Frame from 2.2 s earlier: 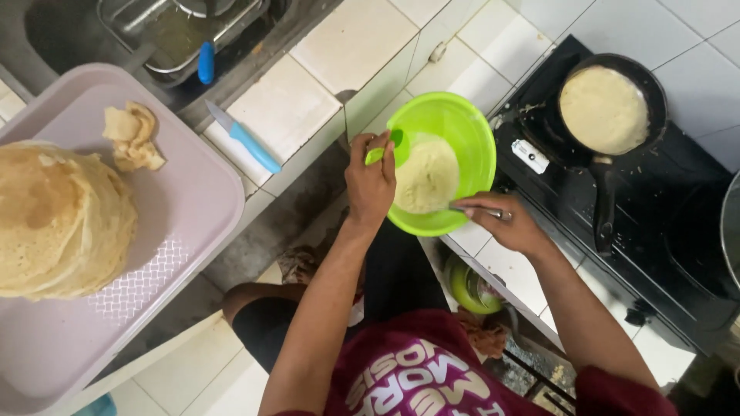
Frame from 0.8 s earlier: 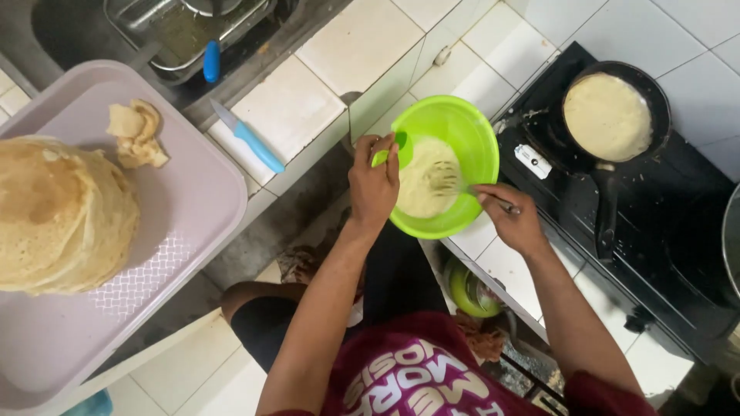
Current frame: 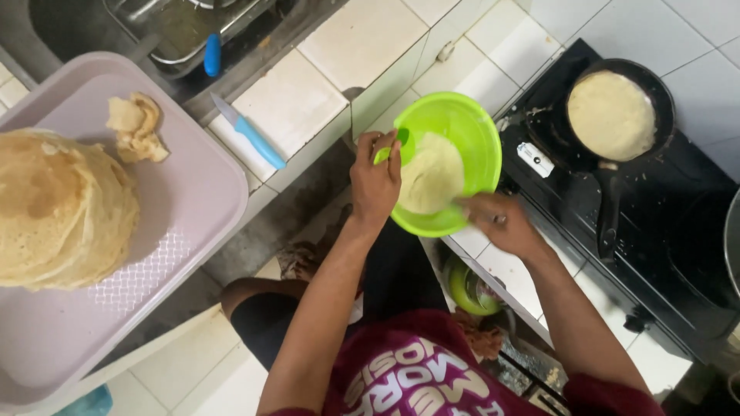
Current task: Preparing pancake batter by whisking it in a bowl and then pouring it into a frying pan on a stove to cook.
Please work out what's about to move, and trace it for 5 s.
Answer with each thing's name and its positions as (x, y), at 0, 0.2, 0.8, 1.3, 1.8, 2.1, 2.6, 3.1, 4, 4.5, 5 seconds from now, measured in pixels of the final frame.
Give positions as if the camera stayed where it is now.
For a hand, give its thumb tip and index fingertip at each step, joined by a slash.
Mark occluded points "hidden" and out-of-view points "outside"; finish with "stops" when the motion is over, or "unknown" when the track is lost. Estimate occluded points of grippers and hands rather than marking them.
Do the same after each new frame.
green plastic mixing bowl: (444, 164) (444, 165) (445, 170) (445, 169) (446, 172) (443, 166) (443, 162) (444, 170) (428, 157) stops
metal whisk: (458, 203) (447, 206) (461, 207) (467, 195) (475, 200) (457, 208) (467, 201) (471, 198) (462, 167) (444, 152) (434, 161)
green plastic ladle: (391, 148) (393, 149) (391, 155) (393, 156) (394, 156) (391, 151) (391, 148) (391, 155) (380, 159) (374, 175) (375, 181)
left hand: (395, 149)/(398, 138) (395, 150)/(399, 137) (396, 152)/(397, 138) (401, 152)/(401, 145) (398, 152)/(399, 139) (396, 150)/(398, 140) (395, 148)/(396, 140) (397, 148)/(399, 136) (385, 154)/(375, 144) (384, 172)/(367, 153) (384, 183)/(349, 163)
right hand: (465, 217)/(458, 201) (457, 215)/(449, 201) (468, 225)/(461, 216) (474, 217)/(466, 206) (482, 202)/(475, 193) (479, 213)/(470, 200) (481, 216)/(470, 209) (473, 207)/(469, 196) (489, 176)/(488, 164) (490, 158)/(502, 148) (519, 186)/(533, 171)

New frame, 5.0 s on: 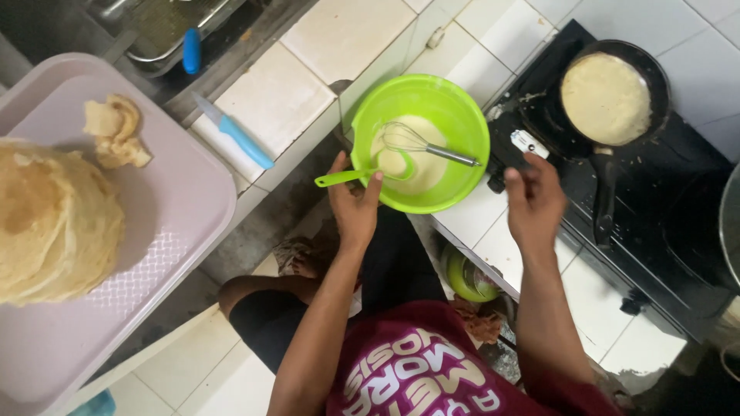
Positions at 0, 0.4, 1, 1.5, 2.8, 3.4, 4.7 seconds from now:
small black frying pan: (613, 96) (613, 96) (626, 78) (295, 44) outside outside (448, 68)
thin round pancake: (605, 98) (605, 98) (615, 79) (285, 53) hidden (38, 220) (38, 220)
left hand: (375, 177)/(338, 157) (377, 211)/(349, 185) (349, 244)/(324, 220) (319, 280)/(289, 260) (275, 328)/(249, 318) (270, 327)/(247, 313) (432, 281)/(435, 245)
right hand: (513, 173)/(527, 157) (637, 203)/(648, 199) (629, 187)/(580, 187) (419, 194)/(371, 193) (94, 231)/(13, 195) (169, 216)/(127, 180) (460, 253)/(458, 234)

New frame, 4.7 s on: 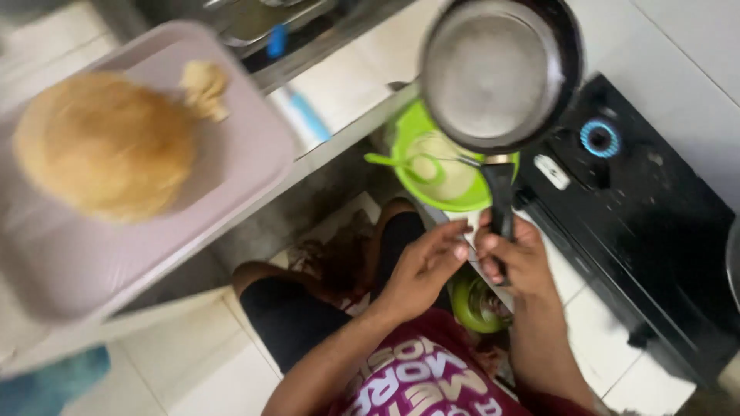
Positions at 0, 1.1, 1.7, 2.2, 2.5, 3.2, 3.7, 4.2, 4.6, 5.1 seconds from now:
green plastic mixing bowl: (449, 162) (449, 162) (449, 162) (458, 151) stops
metal whisk: (458, 158) (458, 158) (458, 158) (458, 158) (458, 159) (452, 135) (473, 152) (487, 160) (488, 159) (500, 179)
small black frying pan: (501, 74) (625, 133) stops
left hand: (462, 250)/(467, 223) (469, 255)/(469, 243) (426, 219)/(429, 224) (411, 161)/(400, 148) (411, 164)/(409, 159) (408, 163)/(407, 159) (418, 162)/(419, 153) (423, 165)/(424, 155) (423, 168)/(423, 158) (417, 168)/(407, 154)
right hand: (486, 239)/(485, 225) (594, 202)/(578, 198) (638, 245)/(570, 230) (503, 196)/(507, 179) (481, 171)/(472, 163) (481, 138)/(467, 138) (501, 151)/(499, 153) (501, 173)/(506, 174) (504, 172)/(501, 167) (510, 182)/(509, 177)

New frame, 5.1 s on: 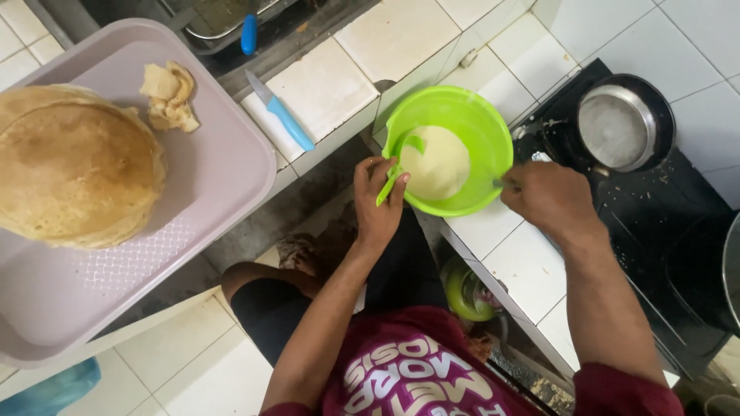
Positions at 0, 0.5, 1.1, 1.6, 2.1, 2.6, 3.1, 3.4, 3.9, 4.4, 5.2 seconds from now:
green plastic mixing bowl: (449, 150) (444, 152) (441, 152) (451, 145) (459, 171) (476, 166) (487, 128) (509, 111) (548, 117) (519, 144) (519, 135)
metal whisk: (495, 181) (471, 13) outside outside stops
green plastic ladle: (397, 170) (405, 178) (409, 172) (414, 173) (492, 187) (522, 196) (516, 203) (563, 186) (670, 164) (617, 180) (717, 149)
left hand: (408, 174)/(396, 158) (417, 186)/(382, 163) (425, 187)/(396, 169) (427, 196)/(407, 178) (421, 216)/(385, 173) (431, 219)/(396, 164) (434, 181)/(405, 125) (450, 156)/(451, 134) (490, 157)/(486, 123) (469, 188)/(467, 160) (471, 182)/(468, 155)
right hand: (506, 187)/(505, 180) (482, 39)/(490, 25) (455, 9)/outside (409, 231)/(387, 208) (498, 202)/(504, 193) (554, 238)/(545, 226) (587, 220)/(568, 217) (653, 201)/(632, 205) outside (727, 183)/(697, 195) outside

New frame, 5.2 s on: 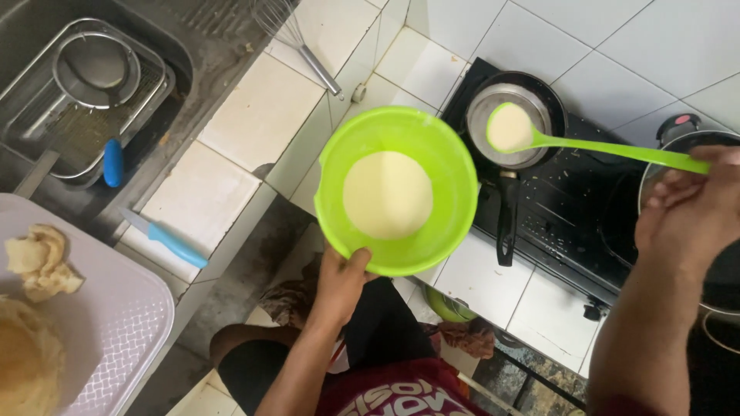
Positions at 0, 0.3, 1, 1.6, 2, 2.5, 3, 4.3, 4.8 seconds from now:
green plastic mixing bowl: (397, 191) (375, 216) (352, 200) stops
green plastic ladle: (584, 144) (585, 147) (576, 129) (612, 178) (618, 196) (590, 204) (567, 214) (571, 230) (529, 224)
small black frying pan: (516, 120) (516, 120) (516, 120) (512, 122) (505, 118) (485, 123) (455, 176) (482, 145) (447, 189)
left hand: (366, 251)/(361, 219) (350, 267)/(334, 235) (346, 262)/(338, 244) (525, 223)/(522, 237) (497, 241)/(488, 252) (482, 256)/(475, 270) (443, 293)/(430, 312) (463, 309)/(451, 319) (434, 320)/(422, 336)
right hand: (730, 160)/(688, 158) (657, 152)/(637, 156) (584, 159)/(582, 153) (629, 230)/(627, 217) (645, 255)/(641, 242) (622, 274)/(623, 252) (611, 271)/(608, 254) (636, 336)/(636, 304) (580, 290)/(576, 269)

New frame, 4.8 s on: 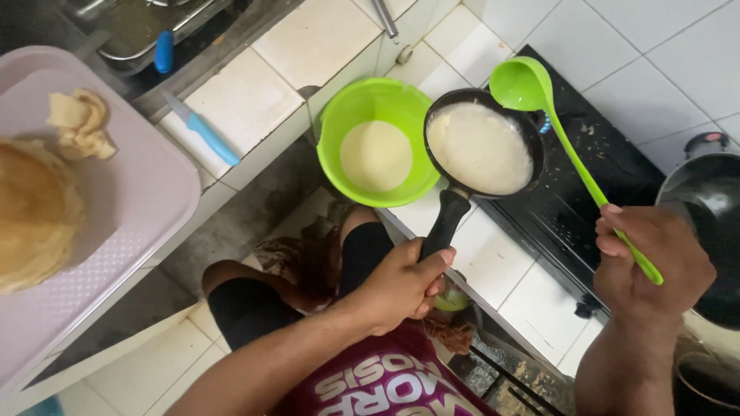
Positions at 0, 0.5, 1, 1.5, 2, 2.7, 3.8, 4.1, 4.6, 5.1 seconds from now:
green plastic ladle: (573, 158) (531, 159) (545, 156) (546, 159) (570, 157) (402, 175) (390, 166) stops
small black frying pan: (483, 143) (439, 117) (458, 104) (434, 95) (395, 78) (481, 80) (565, 109) (564, 107) (559, 107) (558, 108)
left hand: (452, 252)/(437, 265) (397, 250)/(379, 257) (404, 247)/(393, 248) (399, 244)/(381, 252) (382, 237)/(374, 240) (445, 228)/(437, 237) (535, 207)/(523, 220) (540, 205)/(525, 222) (540, 207)/(512, 206) (544, 216)/(491, 198)
right hand: (605, 233)/(605, 215) (566, 233)/(568, 216) (583, 254)/(589, 227) (591, 252)/(594, 229) (660, 223)/(628, 202) (428, 211)/(427, 198) (405, 217)/(442, 184) (406, 216)/(442, 184) (408, 216)/(445, 185) (409, 225)/(457, 196)

